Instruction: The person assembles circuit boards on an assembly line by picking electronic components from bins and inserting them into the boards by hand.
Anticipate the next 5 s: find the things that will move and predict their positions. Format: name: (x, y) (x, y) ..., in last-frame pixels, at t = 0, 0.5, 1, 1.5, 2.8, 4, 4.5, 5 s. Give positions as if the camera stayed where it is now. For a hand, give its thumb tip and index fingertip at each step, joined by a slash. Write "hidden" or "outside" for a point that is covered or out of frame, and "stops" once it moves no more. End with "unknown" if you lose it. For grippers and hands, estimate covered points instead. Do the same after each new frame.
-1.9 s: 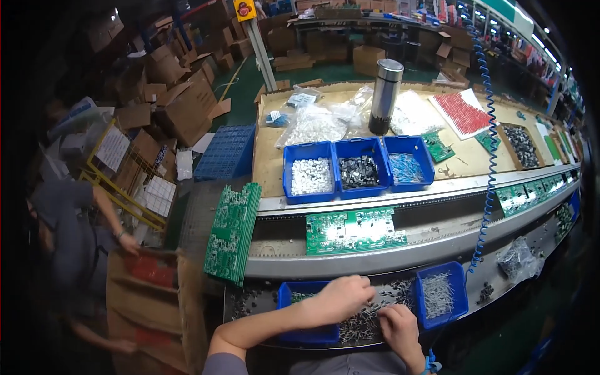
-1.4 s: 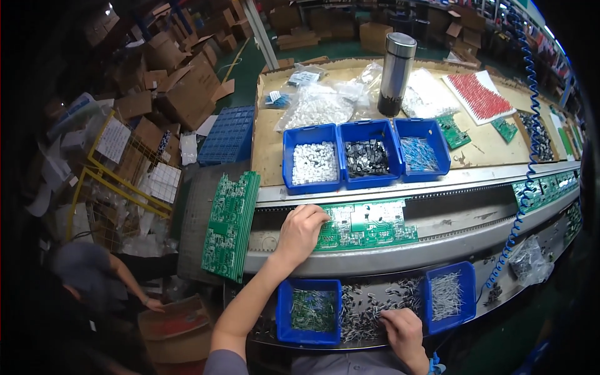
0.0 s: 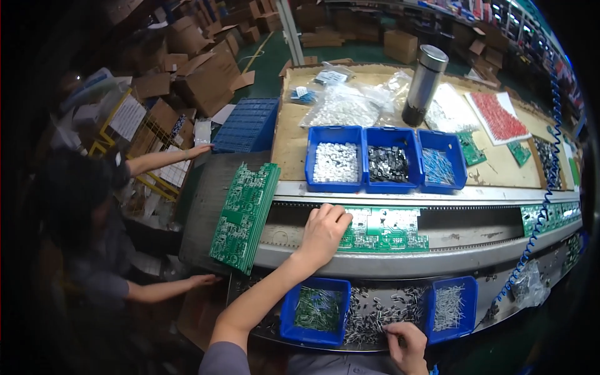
small black transistor: (384, 328) (412, 270) (391, 223) (387, 222) stops
left hand: (341, 226)/(349, 218) (369, 319)/(373, 314) (372, 324)/(369, 321) (376, 321)/(372, 319) (382, 317)/(377, 317) (330, 219)/(333, 215) (330, 220)/(332, 219) (334, 220)/(337, 217)
right hand: (389, 334)/(388, 329) (417, 274)/(415, 267) (400, 225)/(393, 223) (400, 226)/(395, 224) (405, 316)/(403, 311) (401, 317)/(397, 313) (400, 318)/(397, 314) (402, 309)/(393, 303)

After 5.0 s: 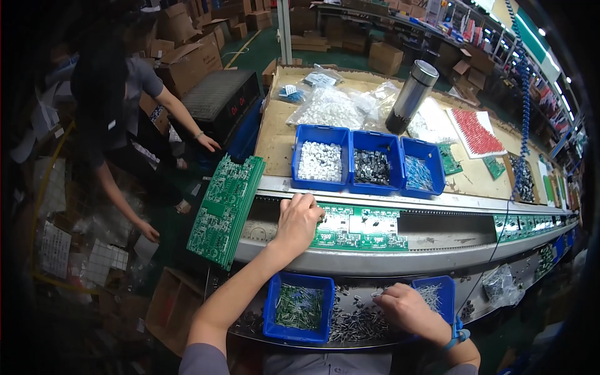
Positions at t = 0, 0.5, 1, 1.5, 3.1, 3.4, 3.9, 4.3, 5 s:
small black transistor: (375, 299) (341, 219) (330, 212) (327, 215) hidden hidden hidden hidden hidden
small black transistor: hidden hidden hidden hidden (372, 309) (392, 267) (381, 221) stops
left hand: (317, 218)/(321, 215) (319, 219)/(320, 216) (320, 217)/(321, 214) (320, 220)/(320, 212) (354, 320)/(352, 316) (352, 320)/(350, 319) (357, 320)/(358, 317) (359, 320)/(359, 317) (358, 320)/(363, 316)
right hand: (384, 308)/(376, 301) (348, 225)/(344, 220) (335, 215)/(333, 213) (334, 217)/(331, 217) (379, 321)/(377, 314) (399, 278)/(393, 267) (387, 223)/(384, 218) stops

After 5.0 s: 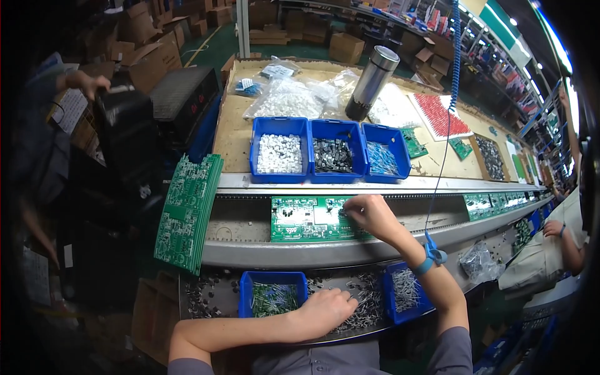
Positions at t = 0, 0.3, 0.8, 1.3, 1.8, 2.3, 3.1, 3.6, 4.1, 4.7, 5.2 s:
small black transistor: hidden (354, 299) (346, 282) (329, 223) (331, 209) (333, 209) (334, 210) hidden hidden hidden hidden
small silver-leaded diode: hidden hidden hidden hidden hidden hidden hidden (407, 283) (368, 233) (349, 222) (350, 223)
left hand: (338, 311)/(342, 307) (334, 307)/(345, 301) (337, 285)/(341, 281) (322, 227)/(325, 223) (323, 211)/(327, 207) (324, 208)/(328, 206) (327, 212)/(328, 211) (328, 245)/(329, 237) (274, 308)/(275, 302) (276, 304)/(276, 302) (279, 301)/(277, 299)
right hand: (350, 211)/(346, 207) (349, 211)/(346, 206) (365, 241)/(363, 222) (399, 300)/(399, 298) (398, 298)/(400, 297) (399, 297)/(396, 294) (397, 297)/(394, 294) (410, 290)/(409, 286) (377, 236)/(372, 230) (354, 224)/(352, 218) (354, 223)/(352, 216)

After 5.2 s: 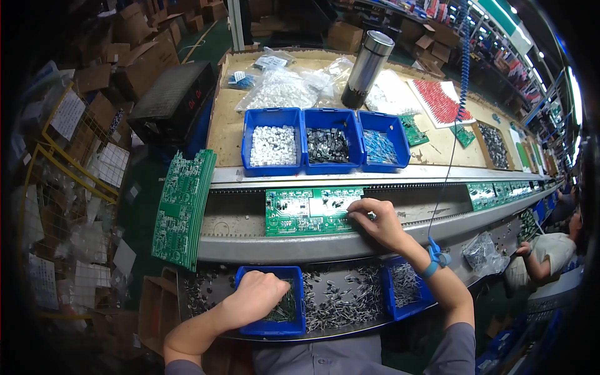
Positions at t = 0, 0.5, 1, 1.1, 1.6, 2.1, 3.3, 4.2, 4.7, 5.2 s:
small green leaded component: hidden (284, 294) (297, 282) (302, 273) (338, 218) (337, 216) hidden hidden hidden hidden
small silver-leaded diode: hidden hidden hidden hidden hidden (400, 286) (335, 221) (292, 213) (291, 222) (290, 224)
small green leaded component: hidden hidden hidden hidden hidden hidden hidden hidden (293, 288) (289, 249)
left hand: (277, 296)/(275, 293) (283, 296)/(279, 292) (292, 284)/(294, 276) (298, 274)/(298, 267) (335, 220)/(334, 217) (336, 217)/(334, 214) (271, 308)/(271, 296) (272, 295)/(270, 294) (282, 294)/(281, 292) (283, 254)/(288, 244)
right hand: (352, 215)/(349, 208) (354, 219)/(350, 214) (351, 224)/(346, 222) (357, 228)/(352, 222) (404, 292)/(404, 291) (402, 291)/(402, 290) (345, 225)/(338, 219) (297, 216)/(294, 211) (297, 221)/(294, 219) (297, 221)/(294, 219)

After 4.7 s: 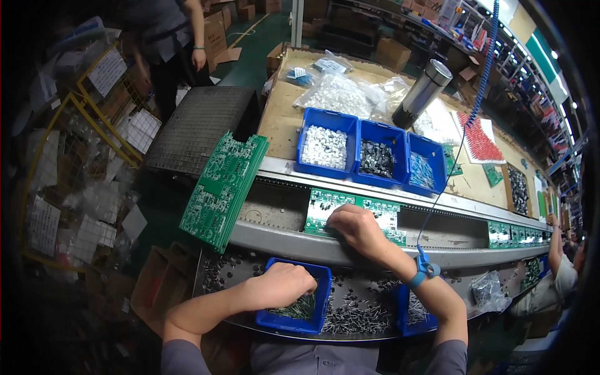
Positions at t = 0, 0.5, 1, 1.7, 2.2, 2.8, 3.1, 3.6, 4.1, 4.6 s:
small green leaded component: (314, 288) (323, 250) (322, 222) (324, 222) hidden hidden hidden hidden hidden hidden
small black component: hidden hidden hidden hidden hidden hidden hidden hidden (232, 282) (334, 235)
left hand: (302, 292)/(301, 290) (316, 252)/(322, 245) (320, 222)/(319, 218) (322, 221)/(321, 219) (319, 224)/(319, 218) (238, 306)/(236, 289) (237, 300)/(233, 292) (236, 294)/(234, 288) (229, 285)/(230, 281) (325, 239)/(332, 233)
right hand: (333, 224)/(331, 221) (332, 224)/(330, 222) (336, 230)/(329, 223) (458, 278)/(460, 270) (438, 317)/(445, 305) (433, 313)/(437, 311) (437, 306)/(440, 303) (437, 306)/(440, 302) (444, 300)/(444, 293) (446, 298)/(447, 292)

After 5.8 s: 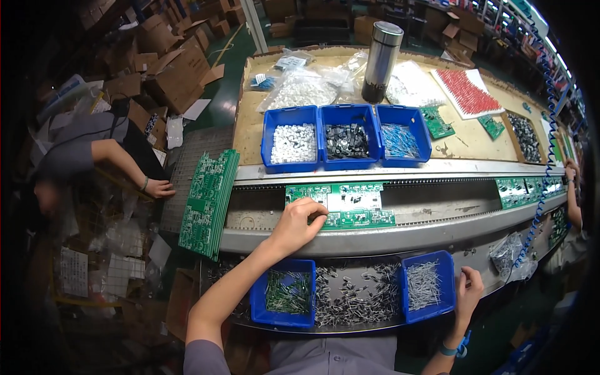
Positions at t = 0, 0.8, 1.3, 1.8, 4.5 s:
small black component: (462, 272) (461, 271) (468, 268) (408, 216) (385, 214)
left hand: (323, 217)/(325, 211) (325, 221)/(325, 216) (306, 230)/(305, 220) (297, 236)/(293, 231) (297, 235)/(293, 232)
right hand: (464, 274)/(464, 269) (463, 274)/(462, 269) (468, 271)/(468, 266) (411, 219)/(410, 212) (393, 218)/(388, 214)

